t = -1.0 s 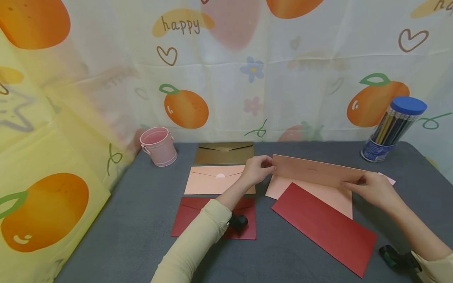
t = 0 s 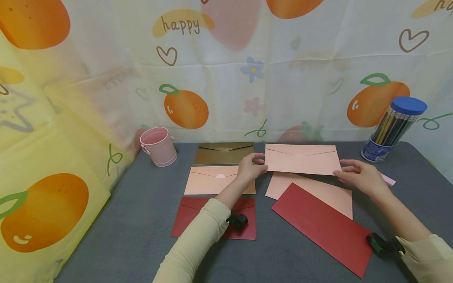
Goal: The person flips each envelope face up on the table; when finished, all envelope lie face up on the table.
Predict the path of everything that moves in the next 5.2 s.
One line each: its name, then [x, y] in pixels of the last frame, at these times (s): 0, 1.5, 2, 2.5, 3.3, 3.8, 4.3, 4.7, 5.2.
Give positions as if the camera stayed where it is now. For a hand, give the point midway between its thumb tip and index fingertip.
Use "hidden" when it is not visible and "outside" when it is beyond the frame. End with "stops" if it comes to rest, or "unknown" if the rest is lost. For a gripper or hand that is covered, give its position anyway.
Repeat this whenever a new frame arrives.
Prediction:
pink envelope: [302, 159] [293, 152] stops
red envelope: [324, 227] [324, 227] [324, 227] [324, 227] [325, 227] [331, 236] [333, 250] stops
left hand: [262, 161] [267, 160] [266, 162] [267, 165] [284, 194] [285, 210] [283, 228] [281, 222] [273, 196]
right hand: [331, 166] [319, 157] [319, 158] [320, 160] [314, 185] [314, 198] [316, 204] stops

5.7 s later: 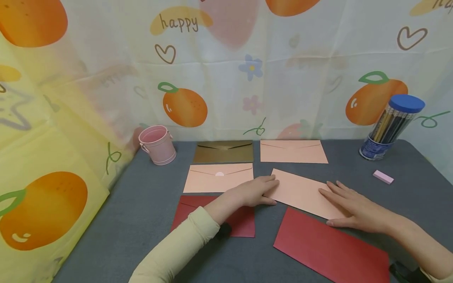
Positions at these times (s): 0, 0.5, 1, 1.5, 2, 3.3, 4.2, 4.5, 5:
pink envelope: [307, 193] [307, 192] [308, 191] [308, 190] [309, 185] [303, 178] [298, 179] stops
left hand: [273, 192] [273, 189] [271, 193] [274, 188] [271, 180] [259, 182] [258, 182] [260, 184] [259, 190]
right hand: [317, 205] [317, 205] [319, 203] [322, 196] [327, 188] [330, 190] [328, 186] stops

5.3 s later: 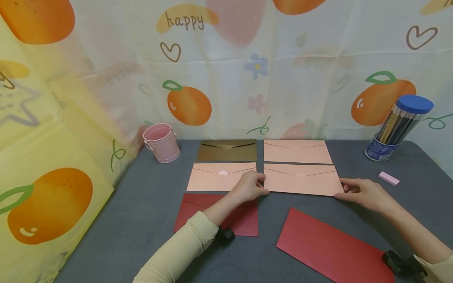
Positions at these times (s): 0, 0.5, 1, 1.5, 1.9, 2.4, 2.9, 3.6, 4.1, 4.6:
red envelope: [333, 249] [333, 249] [333, 249] [333, 249] [333, 249] [333, 251] [331, 249] [313, 222] [310, 219] [312, 219]
left hand: [264, 188] [262, 190] [265, 189] [284, 219] [285, 234] [284, 237] [282, 239] [266, 216] [259, 207] [261, 198]
right hand: [331, 187] [331, 187] [333, 189] [330, 204] [326, 242] [325, 250] [327, 252] [328, 225] [331, 216] [332, 205]

